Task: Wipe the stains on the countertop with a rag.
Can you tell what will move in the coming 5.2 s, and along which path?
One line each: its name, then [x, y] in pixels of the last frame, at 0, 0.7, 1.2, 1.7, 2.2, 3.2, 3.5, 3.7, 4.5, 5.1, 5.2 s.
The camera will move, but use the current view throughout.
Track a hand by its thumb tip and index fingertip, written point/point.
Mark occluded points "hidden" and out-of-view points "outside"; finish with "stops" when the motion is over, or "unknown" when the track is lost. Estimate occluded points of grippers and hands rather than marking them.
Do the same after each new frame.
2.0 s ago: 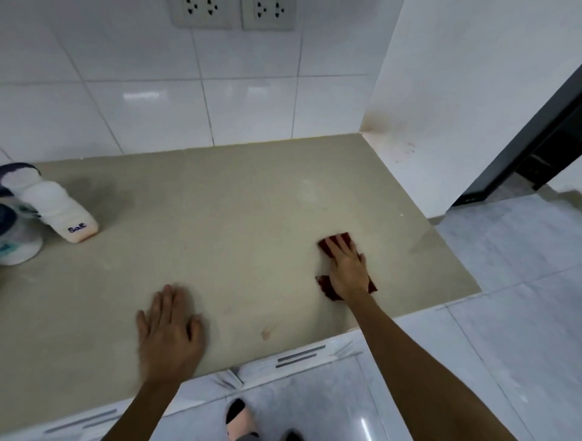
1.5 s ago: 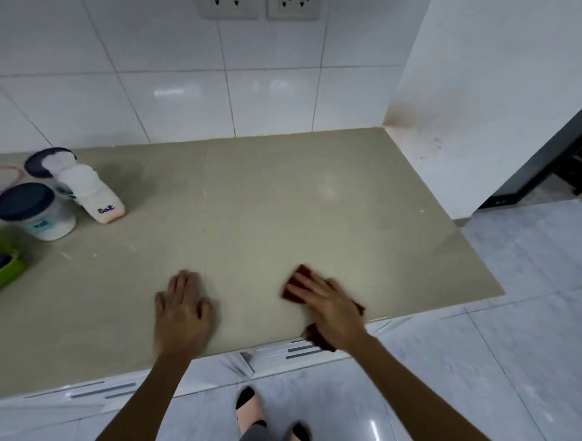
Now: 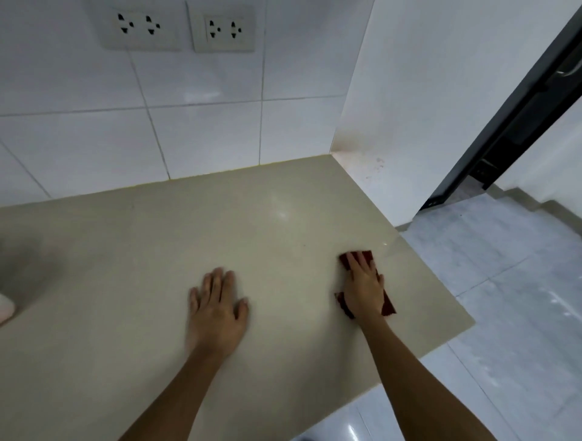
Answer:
dark red rag: [364, 286] [334, 255] [370, 232] [393, 237] [379, 224] [319, 173] [342, 181] [363, 206] [429, 312] [359, 300] [350, 298]
left hand: [242, 299]/[228, 280] [233, 264]/[212, 250] [259, 246]/[239, 234] [328, 240]/[309, 223] [281, 204]/[266, 190] [280, 204]/[263, 193] [281, 205]/[264, 194] [284, 206]/[267, 196] [339, 295]/[324, 265] [161, 351]/[150, 323] [117, 376]/[101, 344]
right hand: [354, 276]/[351, 250] [319, 260]/[314, 227] [359, 236]/[349, 209] [383, 240]/[372, 214] [371, 232]/[356, 204] [311, 178]/[300, 157] [331, 189]/[325, 165] [353, 210]/[345, 185] [413, 311]/[404, 278] [337, 313]/[333, 274] [331, 301]/[329, 266]

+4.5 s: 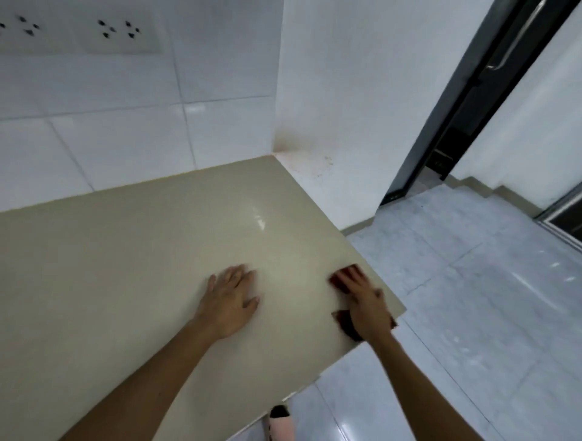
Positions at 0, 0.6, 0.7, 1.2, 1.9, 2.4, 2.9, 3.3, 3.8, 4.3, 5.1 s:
dark red rag: [361, 304] [291, 299] [282, 297] [238, 269] [149, 259] [65, 241] [20, 275] [46, 286] outside outside [235, 405]
left hand: [261, 296]/[254, 267] [53, 380]/[51, 350] outside outside outside outside outside outside outside outside [133, 403]/[131, 358]
right hand: [348, 304]/[337, 272] [270, 315]/[263, 275] [263, 303]/[260, 268] [226, 287]/[205, 253] [133, 263]/[110, 248] [50, 243]/[16, 240] [3, 283]/outside [32, 293]/outside outside outside [228, 426]/[190, 391]

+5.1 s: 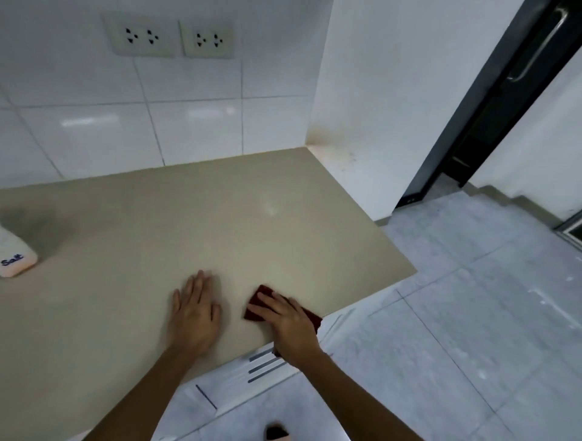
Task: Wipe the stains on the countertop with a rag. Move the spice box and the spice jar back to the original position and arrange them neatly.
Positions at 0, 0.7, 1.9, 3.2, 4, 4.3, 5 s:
dark red rag: [283, 319] [357, 258] hidden hidden hidden hidden hidden
green spice box set: outside outside outside outside [121, 177] stops
left hand: [215, 301]/[207, 280] [239, 293]/[225, 280] outside outside [89, 169]/[87, 167] [86, 156]/[76, 154] outside
right hand: [276, 335]/[251, 304] [341, 266]/[333, 245] outside outside/[15, 125] [143, 165]/[146, 169] [142, 162]/[152, 164] outside

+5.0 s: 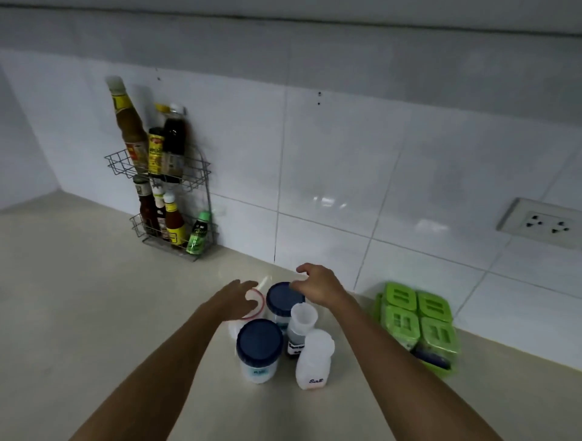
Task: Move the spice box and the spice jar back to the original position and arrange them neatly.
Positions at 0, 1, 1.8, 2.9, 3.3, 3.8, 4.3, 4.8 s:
jar with red-rimmed lid: [247, 311] [317, 262] [516, 347] [477, 332] stops
blue-lidded sugar jar: [284, 303] [414, 278] [567, 376] [526, 346] stops
blue-lidded MSG jar: [259, 350] [259, 350] [259, 350] [259, 350] [259, 350] [256, 361] [399, 378] outside
white salt bottle: [315, 360] [315, 360] [315, 360] [315, 360] [315, 360] [314, 360] [484, 368] outside
left hand: [254, 305]/[253, 284] [340, 259]/[316, 232] [534, 350]/[505, 305] [433, 274]/[431, 255] [273, 359]/[257, 312] [276, 367]/[265, 320] [421, 388]/[416, 339] outside
right hand: [291, 283]/[297, 269] [405, 285]/[419, 247] [561, 379]/[565, 344] [485, 323]/[486, 303] [346, 344]/[348, 314] [309, 365]/[325, 339] [490, 367]/[499, 344] outside

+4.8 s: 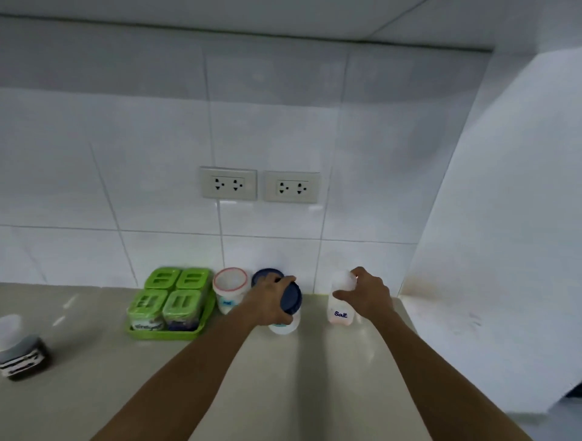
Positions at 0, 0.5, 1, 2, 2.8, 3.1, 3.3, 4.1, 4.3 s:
blue-lidded MSG jar: [285, 307] [302, 291] stops
white salt bottle: [342, 299] [336, 289] [330, 284] stops
clear bottle of dark seasoning: [20, 348] [20, 348] [20, 348] [20, 348] [131, 337] [294, 320] [357, 308] [359, 285] [358, 288]
left hand: [291, 319]/[292, 275] [313, 298]/[311, 265] [315, 304]/[306, 268] outside [63, 434]/[64, 401] [239, 411]/[231, 402] [299, 372]/[282, 341] [309, 366]/[291, 336] [309, 369]/[294, 340]
right hand: [333, 292]/[349, 277] [331, 284]/[344, 270] [322, 284]/[342, 266] [7, 348]/[35, 307] [102, 330]/[124, 311] [280, 306]/[295, 294] [349, 294]/[361, 282] [359, 283]/[374, 266] [365, 335]/[364, 326]

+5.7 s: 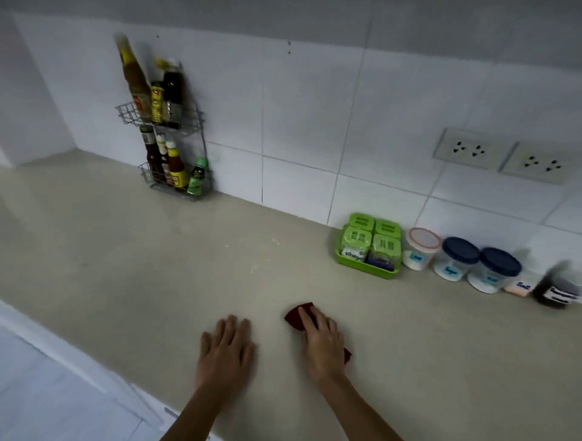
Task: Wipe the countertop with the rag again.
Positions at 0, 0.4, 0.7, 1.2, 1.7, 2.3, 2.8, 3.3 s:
dark red rag: [317, 335] [305, 269] [259, 274] [241, 241] [257, 291] [328, 400] [423, 412] outside
left hand: [251, 343]/[245, 315] [219, 283]/[207, 267] [216, 283]/[206, 268] [206, 293]/[195, 279] [198, 302]/[193, 291] [236, 349]/[234, 321] [309, 369]/[306, 345] outside
right hand: [299, 348]/[294, 318] [290, 265]/[285, 250] [246, 279]/[236, 265] [230, 242]/[221, 229] [246, 300]/[232, 287] [313, 434]/[292, 393] [429, 435]/[393, 393] outside

